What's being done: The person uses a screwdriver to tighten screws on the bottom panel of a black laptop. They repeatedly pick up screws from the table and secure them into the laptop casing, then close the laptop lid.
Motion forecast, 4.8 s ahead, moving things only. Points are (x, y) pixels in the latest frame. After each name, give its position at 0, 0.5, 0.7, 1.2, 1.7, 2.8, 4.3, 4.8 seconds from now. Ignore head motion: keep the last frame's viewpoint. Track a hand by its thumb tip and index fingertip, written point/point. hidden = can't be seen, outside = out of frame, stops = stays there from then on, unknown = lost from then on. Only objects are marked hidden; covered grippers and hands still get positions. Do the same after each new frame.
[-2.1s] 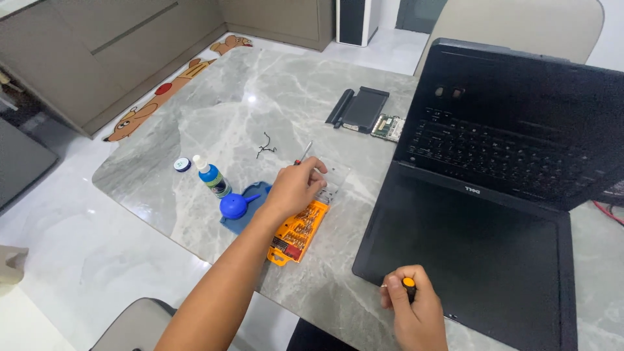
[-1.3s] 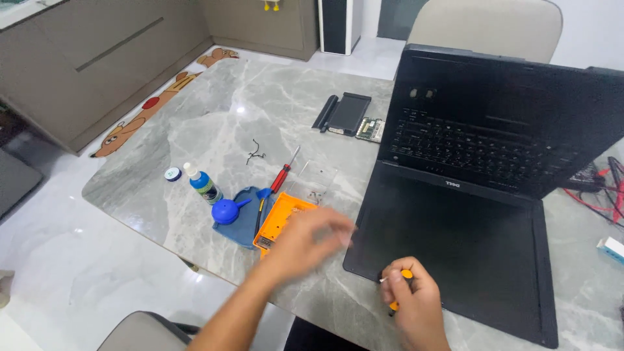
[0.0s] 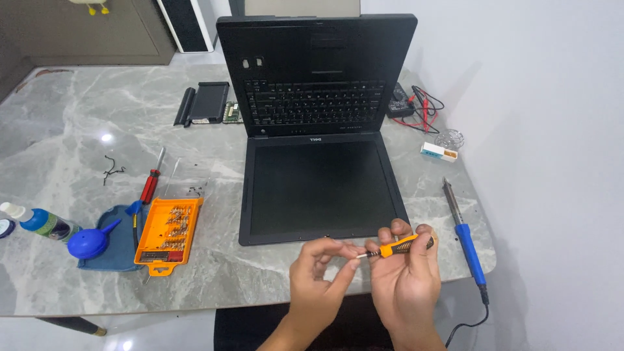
orange and black screwdriver: (396, 248) (392, 250) (387, 208) (365, 211) (362, 214) (359, 220) (356, 218) (357, 213)
left hand: (357, 263)/(342, 250) (362, 274)/(353, 260) (340, 246)/(342, 230) (338, 244)/(347, 235) (340, 244)/(348, 235) (340, 246)/(345, 238) (359, 228)/(360, 225) (359, 227)/(358, 220)
right hand: (423, 234)/(417, 237) (395, 241)/(409, 219) (380, 214)/(400, 187) (357, 214)/(369, 187) (357, 216)/(363, 189) (369, 206)/(355, 200) (366, 220)/(356, 210) (367, 214)/(367, 190)

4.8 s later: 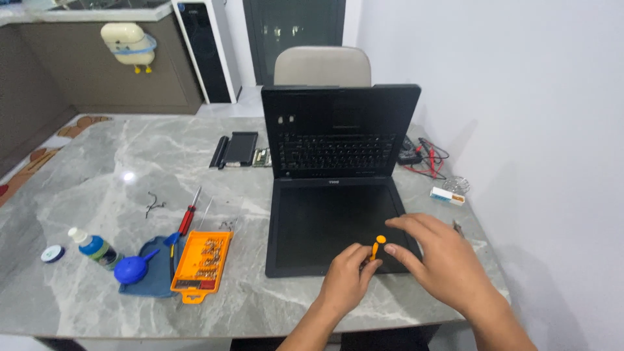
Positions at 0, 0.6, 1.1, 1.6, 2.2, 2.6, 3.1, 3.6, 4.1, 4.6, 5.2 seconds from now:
left hand: (378, 261)/(377, 255) (377, 266)/(377, 255) (375, 266)/(375, 252) (375, 270)/(374, 257) (372, 277)/(372, 263) stops
right hand: (388, 246)/(387, 225) (376, 243)/(378, 240) (382, 244)/(375, 235) (375, 242)/(375, 239) (372, 247)/(371, 243) (378, 257)/(375, 244) (380, 249)/(372, 241) (389, 247)/(379, 238) (385, 248)/(378, 238) (374, 253)/(374, 240) (384, 248)/(375, 233)

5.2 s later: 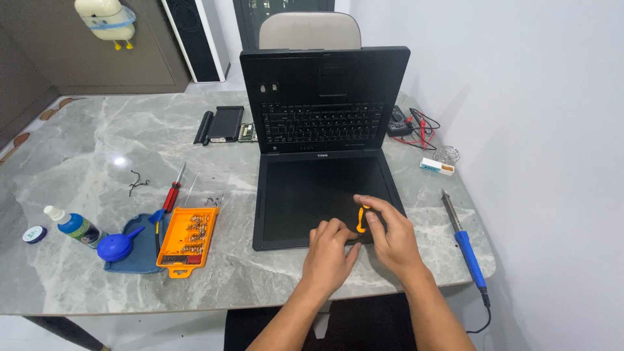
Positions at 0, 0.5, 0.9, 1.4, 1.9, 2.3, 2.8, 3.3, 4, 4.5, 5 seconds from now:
orange and black screwdriver: (362, 220) (364, 224) (368, 224) (376, 226) (386, 227) (386, 222) (398, 219) (352, 150) (333, 159) (349, 165) (357, 161)
left hand: (358, 246)/(356, 236) (358, 246)/(357, 237) (358, 245)/(357, 238) (357, 242)/(357, 240) (358, 240)/(358, 238) (357, 236)/(358, 237) (348, 230)/(352, 231) (298, 170)/(295, 161) (195, 184)/(201, 174) (200, 192)/(208, 183) (204, 189)/(210, 189)
right hand: (367, 215)/(359, 200) (358, 223)/(363, 206) (363, 223)/(362, 206) (365, 230)/(377, 203) (376, 224)/(393, 196) (373, 225)/(388, 195) (385, 220)/(405, 196) (347, 158)/(343, 141) (328, 169)/(321, 155) (341, 170)/(335, 159) (349, 165)/(344, 154)

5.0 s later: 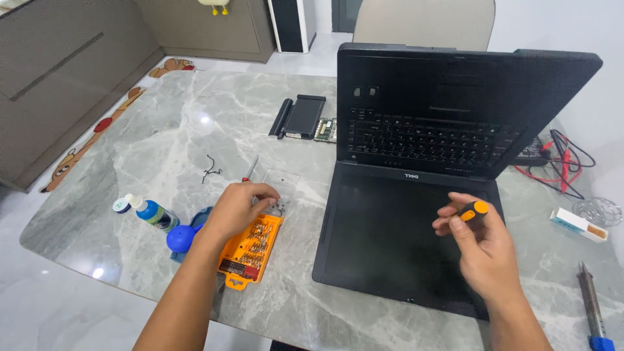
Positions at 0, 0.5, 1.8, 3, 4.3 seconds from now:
orange and black screwdriver: (468, 214) (504, 223) (546, 314) (552, 325) (555, 318)
left hand: (272, 200)/(277, 201) (301, 221)/(308, 207) (489, 349)/(506, 332) (499, 347)/(510, 322) (542, 332)/(543, 321)
right hand: (455, 216)/(450, 197) (486, 224)/(487, 209) (527, 315)/(533, 314) (565, 316)/(558, 301) (565, 325)/(577, 296)

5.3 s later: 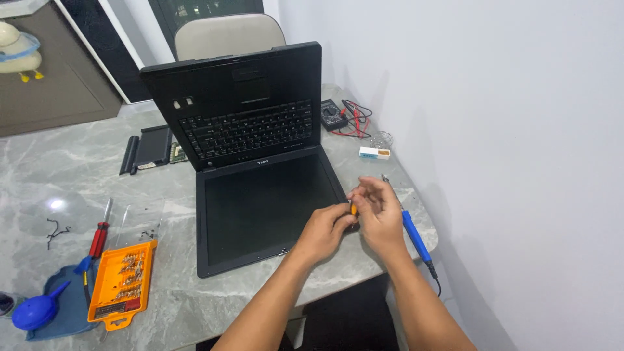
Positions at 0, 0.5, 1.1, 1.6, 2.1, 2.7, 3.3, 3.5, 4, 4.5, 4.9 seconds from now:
orange and black screwdriver: (354, 210) (353, 210) (352, 213) (350, 205) (351, 207) (350, 204) (352, 209) (341, 211) (354, 212) stops
left hand: (353, 216)/(357, 215) (355, 223)/(353, 213) (350, 222)/(352, 219) (347, 225)/(351, 212) (349, 227)/(347, 214) (346, 224)/(346, 219) (338, 227)/(346, 217) (339, 227)/(342, 222) (346, 225)/(351, 215) (346, 226)/(351, 217) (341, 222)/(348, 211)
right hand: (354, 194)/(357, 181) (348, 199)/(347, 196) (350, 194)/(346, 194) (351, 201)/(348, 192) (356, 203)/(351, 192) (349, 207)/(345, 194) (344, 205)/(347, 195) (337, 205)/(335, 195) (351, 203)/(354, 192) (359, 201)/(351, 189) (355, 204)/(351, 190)

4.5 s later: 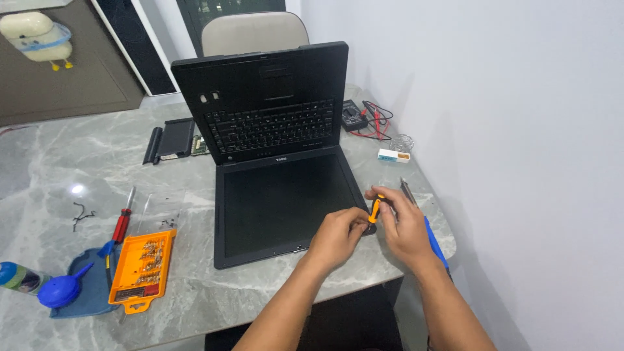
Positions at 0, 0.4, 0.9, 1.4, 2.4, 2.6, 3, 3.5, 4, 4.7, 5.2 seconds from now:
left hand: (364, 226)/(370, 218) (360, 223)/(367, 212) (360, 224)/(368, 214) (360, 224)/(369, 215) (360, 225)/(369, 214) (361, 224)/(368, 214) (360, 225)/(368, 215) (361, 226)/(368, 216) (364, 239)/(369, 222) (367, 233)/(367, 228) (365, 236)/(365, 230)
right hand: (380, 202)/(372, 190) (375, 206)/(372, 191) (375, 201)/(376, 190) (376, 200)/(378, 191) (375, 210)/(377, 188) (375, 209)/(377, 188) (377, 209)/(379, 188) (378, 208)/(381, 189) (377, 210)/(378, 191) (373, 219)/(367, 203) (373, 213)/(371, 198)

